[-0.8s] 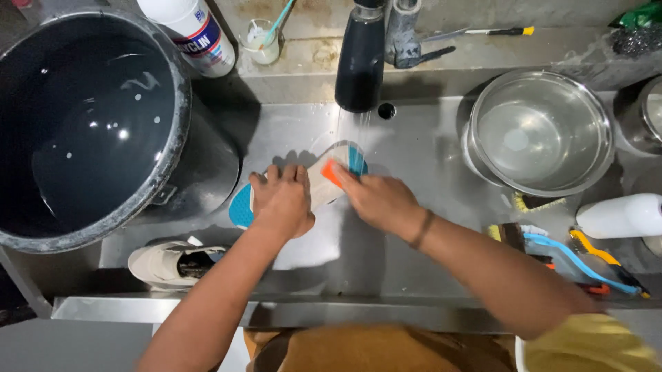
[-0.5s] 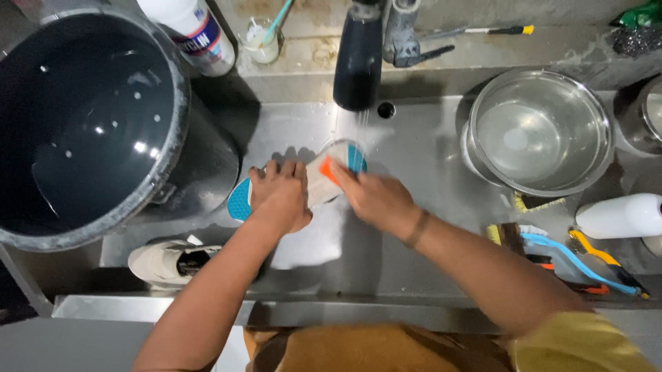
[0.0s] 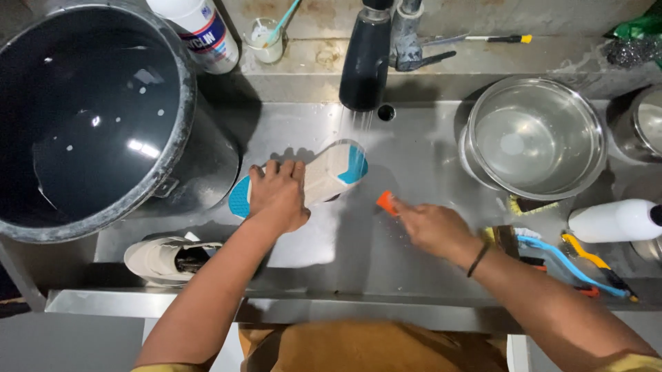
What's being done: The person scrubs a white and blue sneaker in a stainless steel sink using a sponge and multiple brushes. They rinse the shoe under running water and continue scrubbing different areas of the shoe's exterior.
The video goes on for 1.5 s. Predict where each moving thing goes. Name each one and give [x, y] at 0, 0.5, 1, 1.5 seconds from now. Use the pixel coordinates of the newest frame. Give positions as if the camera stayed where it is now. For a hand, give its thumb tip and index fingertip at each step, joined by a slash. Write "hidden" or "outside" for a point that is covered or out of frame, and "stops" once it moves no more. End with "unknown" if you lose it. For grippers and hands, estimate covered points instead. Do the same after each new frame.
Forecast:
white sneaker with blue sole patches: [303, 181] [306, 184] [308, 191] [312, 191]
orange and black scrub brush: [392, 206] [376, 185] [378, 184] [361, 170]
left hand: [306, 212]/[298, 169] [307, 221]/[304, 170] [309, 219]/[311, 177] [312, 216]/[321, 173]
right hand: [406, 218]/[388, 198] [383, 194]/[373, 172] [392, 175]/[388, 177] [362, 156]/[378, 162]

